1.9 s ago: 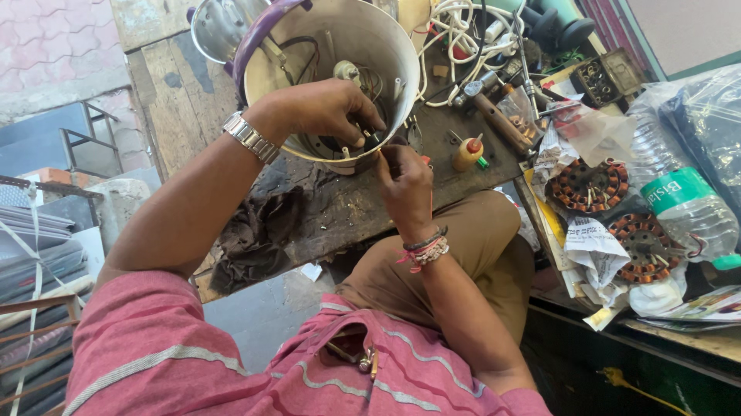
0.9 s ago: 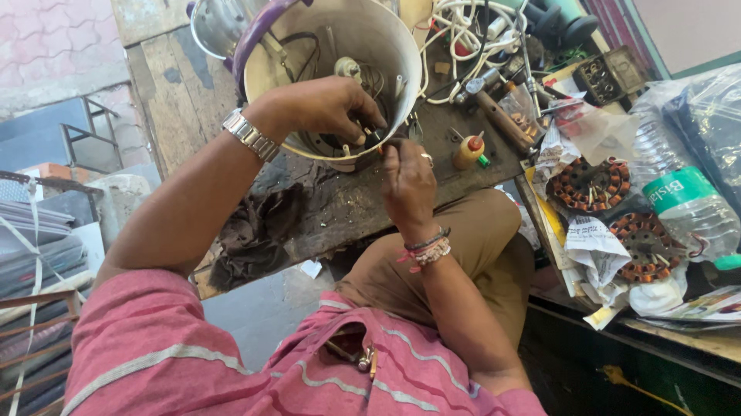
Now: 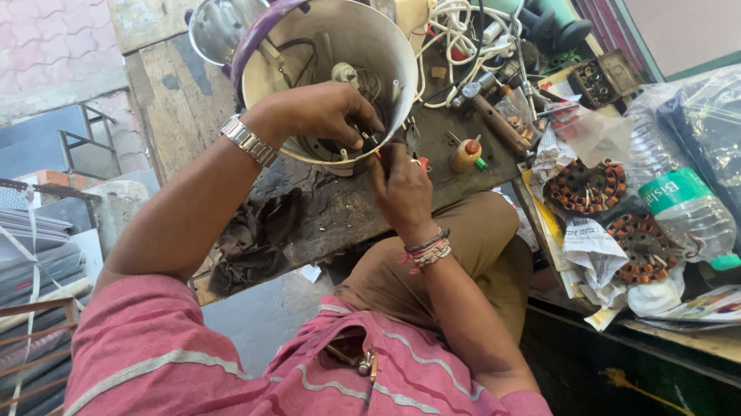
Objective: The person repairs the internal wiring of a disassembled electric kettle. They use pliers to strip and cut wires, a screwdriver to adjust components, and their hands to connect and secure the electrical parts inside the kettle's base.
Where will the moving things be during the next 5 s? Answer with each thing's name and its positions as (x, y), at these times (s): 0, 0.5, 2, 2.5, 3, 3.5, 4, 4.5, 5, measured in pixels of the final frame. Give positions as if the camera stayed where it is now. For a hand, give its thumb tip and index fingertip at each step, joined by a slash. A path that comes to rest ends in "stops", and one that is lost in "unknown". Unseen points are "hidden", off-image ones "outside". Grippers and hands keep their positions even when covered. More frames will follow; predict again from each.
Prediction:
red-handled pliers: (419, 156) (419, 156) (417, 162) (442, 177) (422, 192) (411, 187) (419, 184) (415, 185) (403, 195)
left hand: (355, 147)/(378, 131) (352, 148)/(374, 132) (374, 143)/(375, 127) (367, 154)/(375, 126) stops
right hand: (372, 158)/(387, 151) (378, 153)/(377, 157) (400, 202)/(419, 175) (447, 233)/(440, 210) (436, 226)/(433, 199) (424, 231)/(422, 190) (435, 230)/(430, 194) (420, 212)/(427, 188) (405, 239)/(395, 206)

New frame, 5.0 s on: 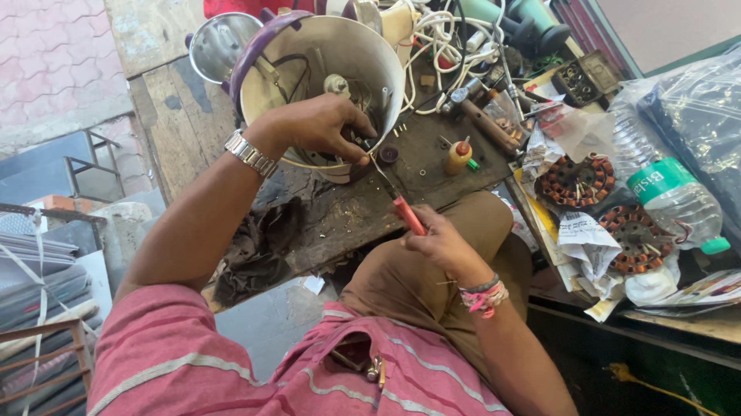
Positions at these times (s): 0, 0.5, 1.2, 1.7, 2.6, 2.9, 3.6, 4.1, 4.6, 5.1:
red-handled pliers: (398, 200) (404, 191) (404, 191) (403, 190) (407, 192) (407, 190) (404, 195) (442, 206) (412, 194) (406, 191)
right hand: (403, 244)/(392, 212) (414, 231)/(410, 198) (414, 223)/(412, 197) (417, 230)/(413, 197) (417, 224)/(415, 196) (422, 224)/(415, 197) (415, 235)/(412, 194) (427, 248)/(420, 227) (433, 229)/(429, 204) (417, 238)/(414, 198)

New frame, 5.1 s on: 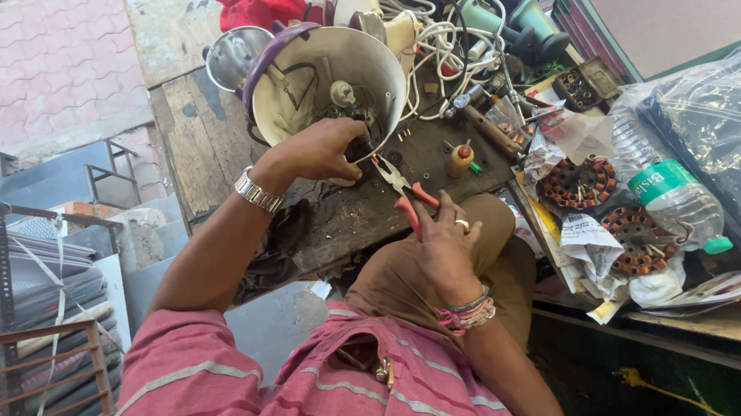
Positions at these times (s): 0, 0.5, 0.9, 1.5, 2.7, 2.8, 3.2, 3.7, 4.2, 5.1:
red-handled pliers: (406, 193) (405, 198) (401, 203) (404, 192) (400, 196) (402, 195) (410, 200) (412, 204) (417, 228) (393, 165)
left hand: (357, 175)/(361, 145) (355, 173)/(360, 145) (352, 171)/(362, 146) (356, 172)/(365, 144) (357, 173)/(364, 145) (357, 173)/(365, 145) (357, 171)/(366, 144) (355, 168)/(366, 145) (379, 151)/(369, 143) (317, 89)/(314, 82)
right hand: (418, 239)/(415, 199) (427, 237)/(422, 208) (412, 236)/(421, 209) (427, 233)/(422, 197) (421, 230)/(418, 202) (421, 229)/(417, 203) (418, 227)/(412, 201) (426, 235)/(412, 204) (416, 248)/(402, 228) (405, 206)/(408, 182)

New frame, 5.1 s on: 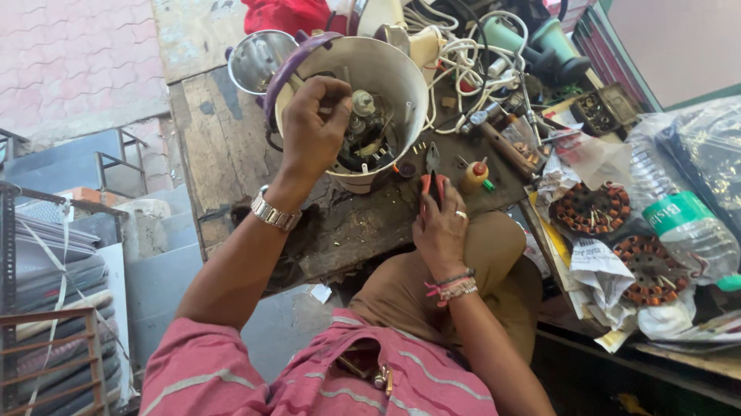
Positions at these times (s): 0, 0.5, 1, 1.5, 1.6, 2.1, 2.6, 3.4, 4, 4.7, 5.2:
red-handled pliers: (433, 179) (436, 182) (448, 191) stops
green-handled screwdriver: (486, 183) (486, 183) (486, 183) (486, 183) (486, 183) (486, 183) (486, 183) (486, 183) (502, 179) (515, 179) (528, 136)
rotary switch with white shaft and wires: (362, 103) (367, 106) (379, 42) (395, 58) (395, 56) (401, 64) (390, 77) (379, 61) (398, 75) (397, 63) (399, 75)
left hand: (349, 99)/(346, 92) (375, 125)/(365, 87) (376, 21)/(384, 25) (402, 38)/(403, 42) (398, 39)/(400, 41) (408, 50)/(403, 55) (406, 63)/(394, 78) (385, 36)/(384, 45) (403, 51)/(408, 61) (401, 43)/(408, 57) (405, 52)/(414, 66)
right hand: (422, 218)/(426, 195) (422, 220)/(423, 203) (422, 220)/(424, 204) (432, 204)/(433, 191) (442, 182)/(443, 171) (398, 77)/(390, 90) (388, 100)/(392, 94) (487, 210)/(492, 204) (507, 184)/(516, 181) (512, 187)/(521, 183) (543, 138)/(545, 136)

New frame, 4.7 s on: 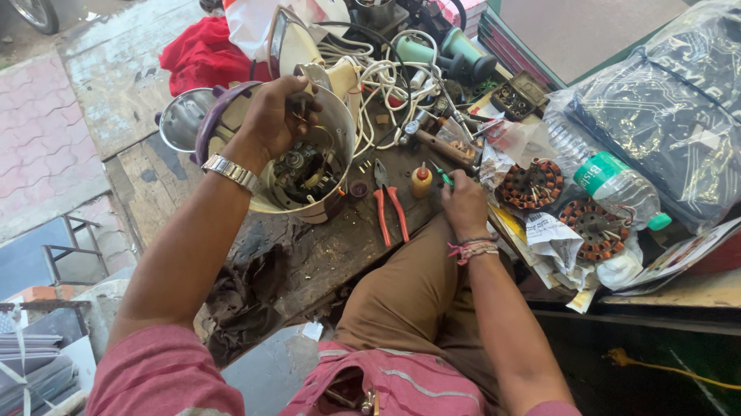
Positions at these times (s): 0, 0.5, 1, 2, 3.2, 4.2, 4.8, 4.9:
green-handled screwdriver: (445, 177) (421, 136) (359, 128) (356, 126) (349, 110) (345, 101) (415, 179) (432, 212)
rotary switch with white shaft and wires: (303, 97) (306, 108) (312, 115) (311, 114) (314, 118) (309, 114) (317, 109) (316, 105)
left hand: (300, 79)/(312, 90) (305, 86)/(317, 97) (316, 93)/(327, 110) (312, 84)/(325, 110) (321, 93)/(325, 115) (313, 90)/(320, 119) (319, 102)/(327, 102) (319, 102)/(328, 98)
right hand: (446, 184)/(452, 179) (435, 136)/(439, 133) (347, 126)/(355, 119) (350, 130)/(354, 112) (354, 109)/(351, 100) (347, 100)/(343, 95) (414, 178)/(424, 176) (427, 209)/(440, 209)

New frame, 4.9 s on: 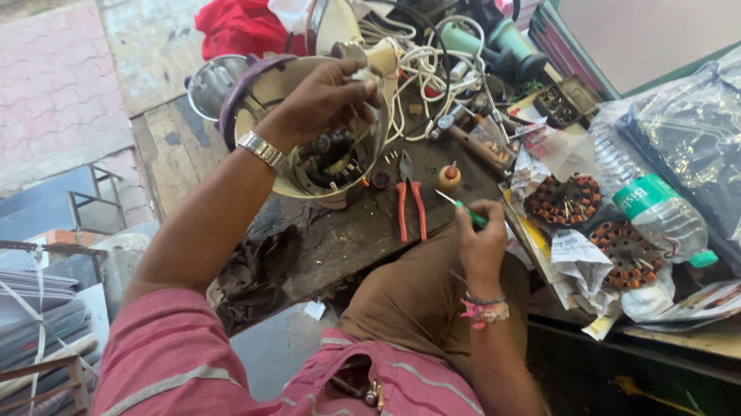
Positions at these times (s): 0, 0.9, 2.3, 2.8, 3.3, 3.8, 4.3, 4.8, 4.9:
green-handled screwdriver: (465, 211) hidden hidden hidden (467, 180) stops
rotary switch with white shaft and wires: (365, 84) (376, 97) (387, 102) (390, 105) (350, 120) (336, 117) (324, 108) (330, 111) (331, 112)
left hand: (369, 82)/(378, 78) (378, 91)/(396, 83) (386, 119)/(377, 111) (381, 115)/(375, 106) (359, 102)/(355, 119) (342, 117)/(342, 118) (342, 121)/(335, 98) (338, 100)/(336, 103) (340, 102)/(339, 100)
right hand: (460, 207)/(473, 208) (437, 158)/(443, 142) (391, 105)/(384, 87) (386, 126)/(393, 88) (334, 147)/(362, 100) (475, 147)/(480, 142) (395, 208)/(399, 197) (399, 208)/(406, 195) (396, 210)/(405, 189)

